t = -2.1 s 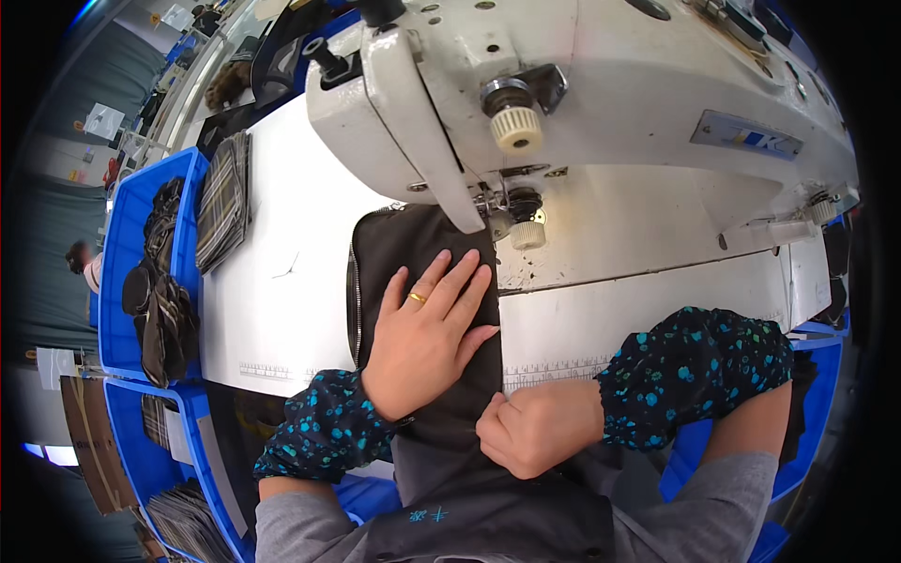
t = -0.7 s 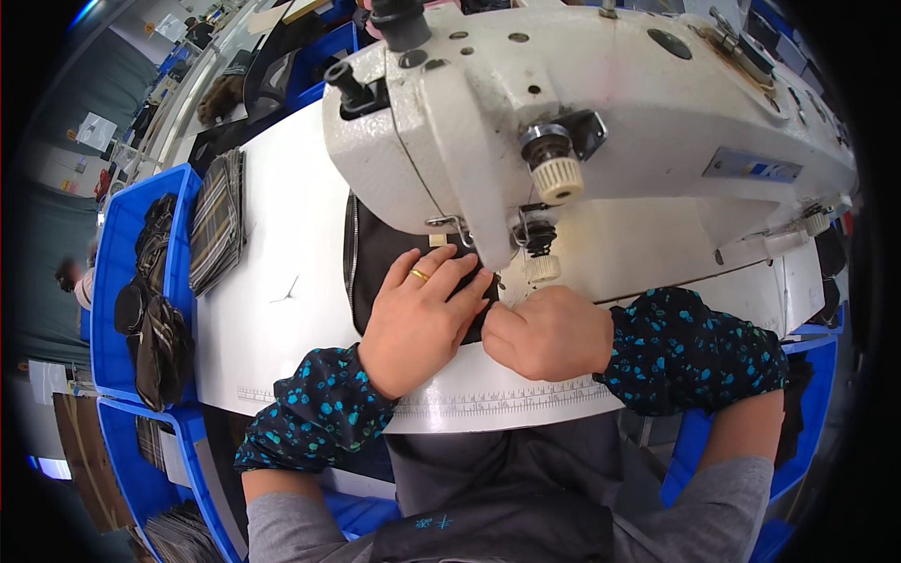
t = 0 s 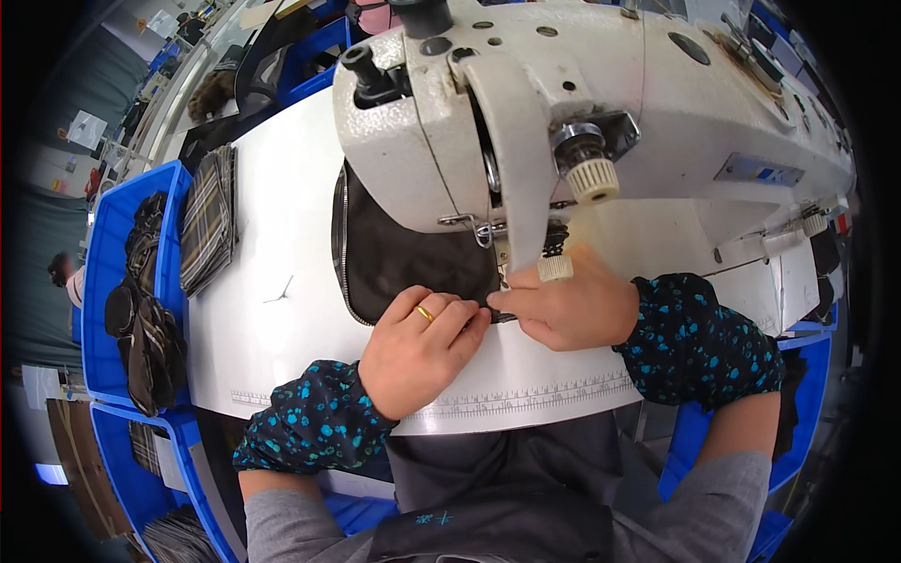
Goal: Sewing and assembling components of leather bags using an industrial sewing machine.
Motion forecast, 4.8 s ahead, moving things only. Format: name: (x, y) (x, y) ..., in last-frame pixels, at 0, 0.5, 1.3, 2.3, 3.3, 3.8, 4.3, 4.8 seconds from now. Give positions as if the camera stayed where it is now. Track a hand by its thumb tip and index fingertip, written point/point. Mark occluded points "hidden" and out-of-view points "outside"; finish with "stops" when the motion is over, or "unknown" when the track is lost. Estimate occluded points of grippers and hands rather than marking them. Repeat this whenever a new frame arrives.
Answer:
dark brown zippered pouch: (408, 253) (410, 251) (359, 254) (783, 308) hidden hidden hidden hidden
plaid fabric panel: (207, 218) (207, 218) (207, 218) (207, 218) (207, 218) (193, 195) (284, 233) (334, 226)
dark brown zippered bag piece: (155, 355) (155, 355) (155, 355) (155, 355) (155, 355) (155, 355) (155, 355) (126, 328)
left hand: (460, 344)/(483, 312) (469, 315)/(482, 293) (441, 297)/(460, 263) (352, 294)/(330, 261) (244, 194)/(239, 198) (244, 194)/(238, 199) (377, 240)/(372, 242) (171, 357)/(157, 352)
right hand: (526, 315)/(501, 303) (528, 304)/(519, 297) (512, 298)/(511, 295) (790, 323)/(790, 300) (664, 219)/(655, 203) (515, 257)/(499, 249) (432, 302)/(404, 262) (446, 258)/(437, 231)

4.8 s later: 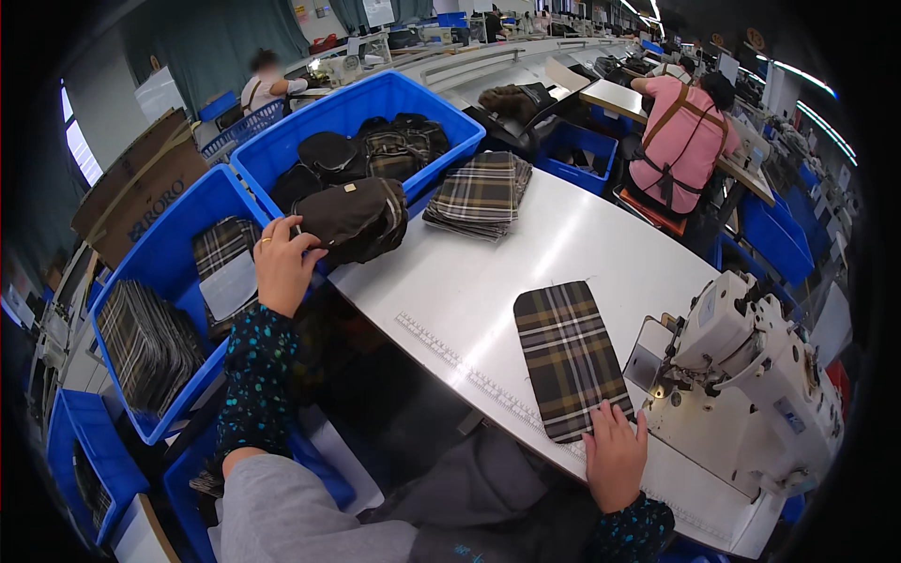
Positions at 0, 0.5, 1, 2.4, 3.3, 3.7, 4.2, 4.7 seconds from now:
plaid fabric panel: (570, 359) (558, 351) (591, 368) (577, 438) (579, 450) (578, 451) (577, 449) (585, 441)
dark brown zippered bag piece: (345, 215) (344, 187) (476, 526) (535, 398) (534, 407) (531, 406) (531, 402) (542, 372)
left hand: (315, 253)/(308, 234) (290, 209)/(293, 184) (486, 535)/(510, 498) (625, 397)/(613, 385) (621, 391)/(620, 377) (622, 388)/(616, 375) (617, 387)/(616, 377) (630, 380)/(635, 377)
right hand: (585, 437)/(600, 418) (591, 414)/(604, 381) (494, 547)/(511, 535) (598, 463)/(595, 443) (608, 454)/(611, 435) (608, 453)/(612, 433) (610, 448)/(615, 432) (620, 444)/(626, 425)

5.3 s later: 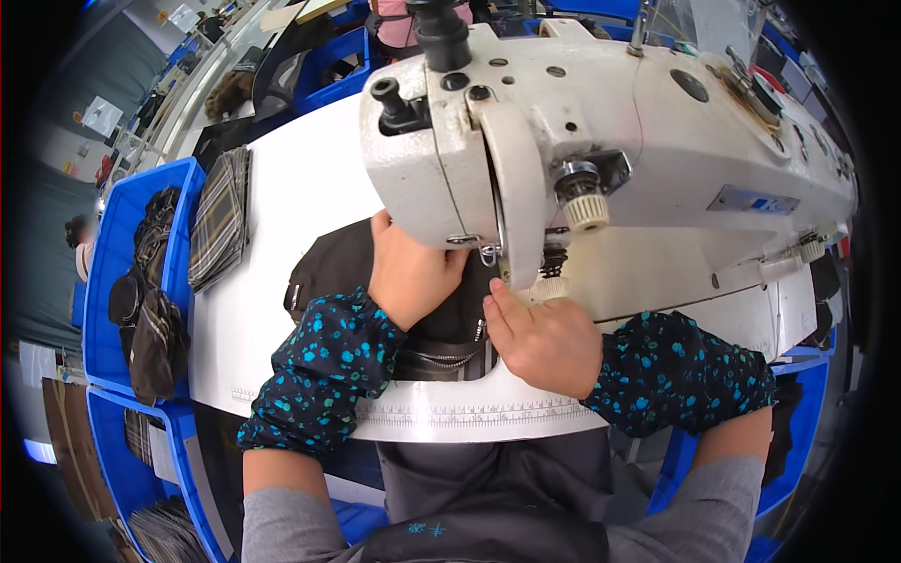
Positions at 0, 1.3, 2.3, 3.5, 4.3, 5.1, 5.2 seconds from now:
plaid fabric panel: (436, 369) (337, 339) (343, 317) (351, 326) hidden hidden hidden
dark brown zippered bag piece: (387, 296) (386, 274) (366, 250) (367, 272) (366, 274) (343, 279) (342, 269)
left hand: (464, 248)/(467, 235) (461, 353)/(478, 317) (473, 297)/(488, 263) (462, 329)/(484, 296) (460, 325)/(480, 300) (443, 291)/(475, 257) (440, 306)/(471, 265)
right hand: (510, 327)/(497, 303) (514, 381)/(501, 355) (512, 329)/(499, 302) (495, 357)/(487, 335) (494, 347)/(487, 329) (501, 319)/(500, 309) (497, 323)/(494, 311)

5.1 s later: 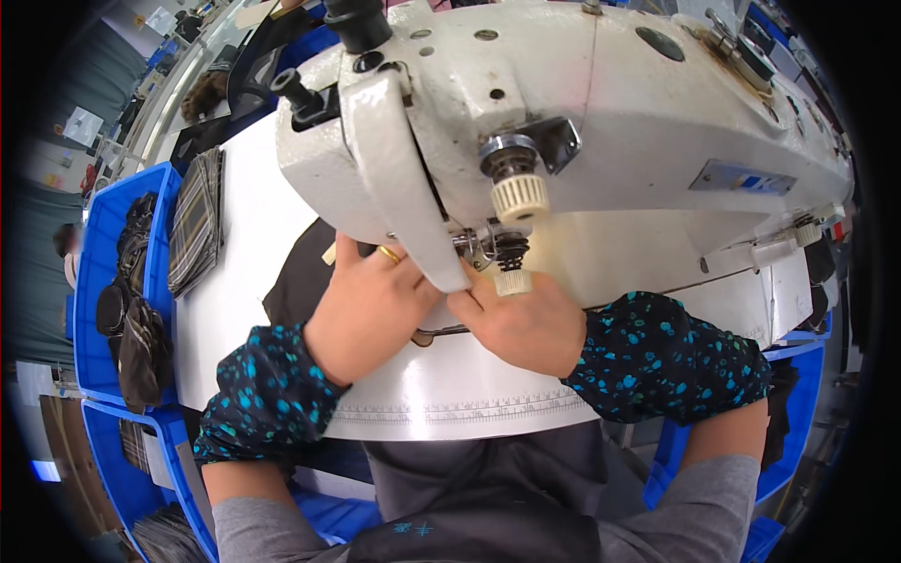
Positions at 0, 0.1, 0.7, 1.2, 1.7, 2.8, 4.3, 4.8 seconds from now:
plaid fabric panel: hidden hidden (383, 413) (452, 385) (465, 394) (430, 284) hidden (433, 333)
dark brown zippered bag piece: (310, 277) (308, 267) (354, 307) (383, 348) (387, 350) (375, 325) (361, 272) (355, 266)
left hand: (413, 284)/(443, 248) (411, 299)/(441, 256) (434, 337)/(447, 284) (423, 322)/(447, 280) (426, 326)/(460, 281) (437, 369)/(468, 329) (447, 294)/(460, 265) (413, 264)/(404, 269)
right hand: (476, 310)/(473, 300) (471, 315)/(466, 303) (474, 332)/(480, 324) (479, 337)/(482, 328) (484, 351)/(478, 328) (502, 409)/(507, 388) (484, 338)/(475, 313) (464, 315)/(455, 289)

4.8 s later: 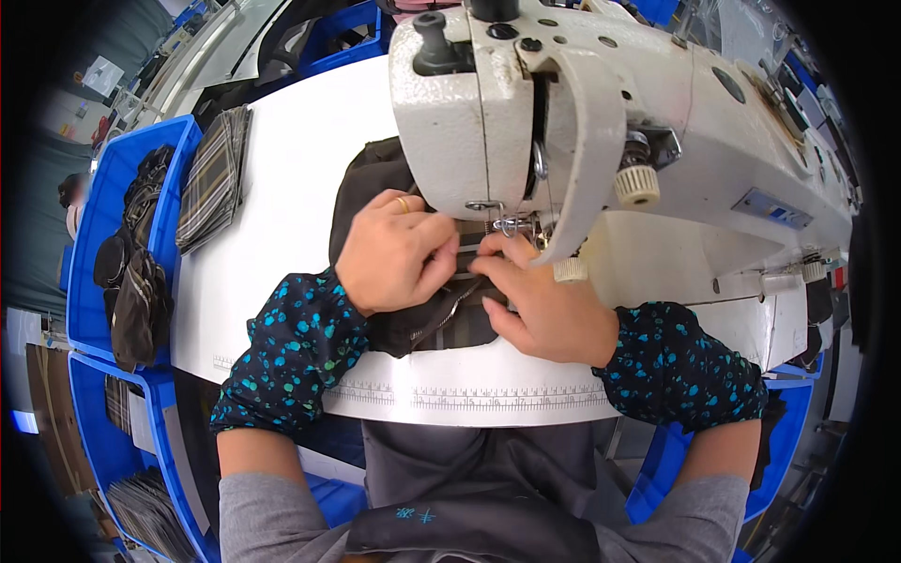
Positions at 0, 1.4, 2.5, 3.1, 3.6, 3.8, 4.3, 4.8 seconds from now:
plaid fabric panel: (458, 317) (455, 265) (463, 264) hidden hidden hidden hidden hidden
dark brown zippered bag piece: (387, 239) (374, 210) (389, 243) (381, 207) (384, 199) (384, 201) (379, 210) (365, 224)
left hand: (446, 245)/(437, 249) (455, 290)/(490, 270) (465, 349)/(493, 323) (463, 293)/(490, 269) (463, 293)/(484, 262) (460, 293)/(482, 261) (462, 294)/(486, 254) (459, 286)/(480, 247)
right hand: (490, 303)/(485, 276) (510, 291)/(508, 279) (505, 377)/(500, 349) (503, 327)/(488, 293) (502, 320)/(485, 296) (499, 322)/(479, 296) (498, 319)/(490, 292) (507, 309)/(492, 279)

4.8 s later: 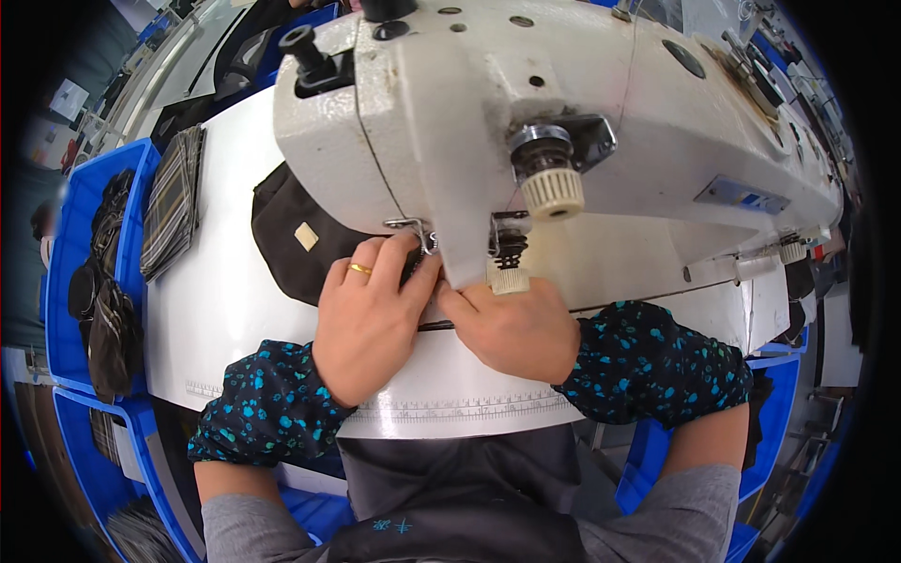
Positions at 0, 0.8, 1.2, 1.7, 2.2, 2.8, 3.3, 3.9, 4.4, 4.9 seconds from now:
plaid fabric panel: hidden (324, 219) (321, 225) (317, 232) (311, 232) (302, 225) (304, 222) (311, 218) hidden hidden
dark brown zippered bag piece: (313, 242) (302, 268) (310, 261) (311, 283) (307, 285) (311, 278) (318, 280) (315, 278) (310, 264) (317, 269)
left hand: (413, 297)/(431, 255) (429, 299)/(442, 255) (396, 308)/(416, 267) (415, 309)/(431, 287) (399, 325)/(432, 280) (398, 323)/(432, 280) (401, 319)/(437, 272) (410, 315)/(449, 259) (400, 302)/(429, 266) (416, 316)/(440, 287)
right hand: (464, 316)/(447, 288) (463, 316)/(461, 302) (454, 324)/(450, 302) (436, 390)/(434, 323) (442, 384)/(443, 312) (463, 337)/(447, 313) (462, 353)/(454, 322) (466, 342)/(457, 316) (466, 322)/(456, 301) (468, 351)/(458, 318)

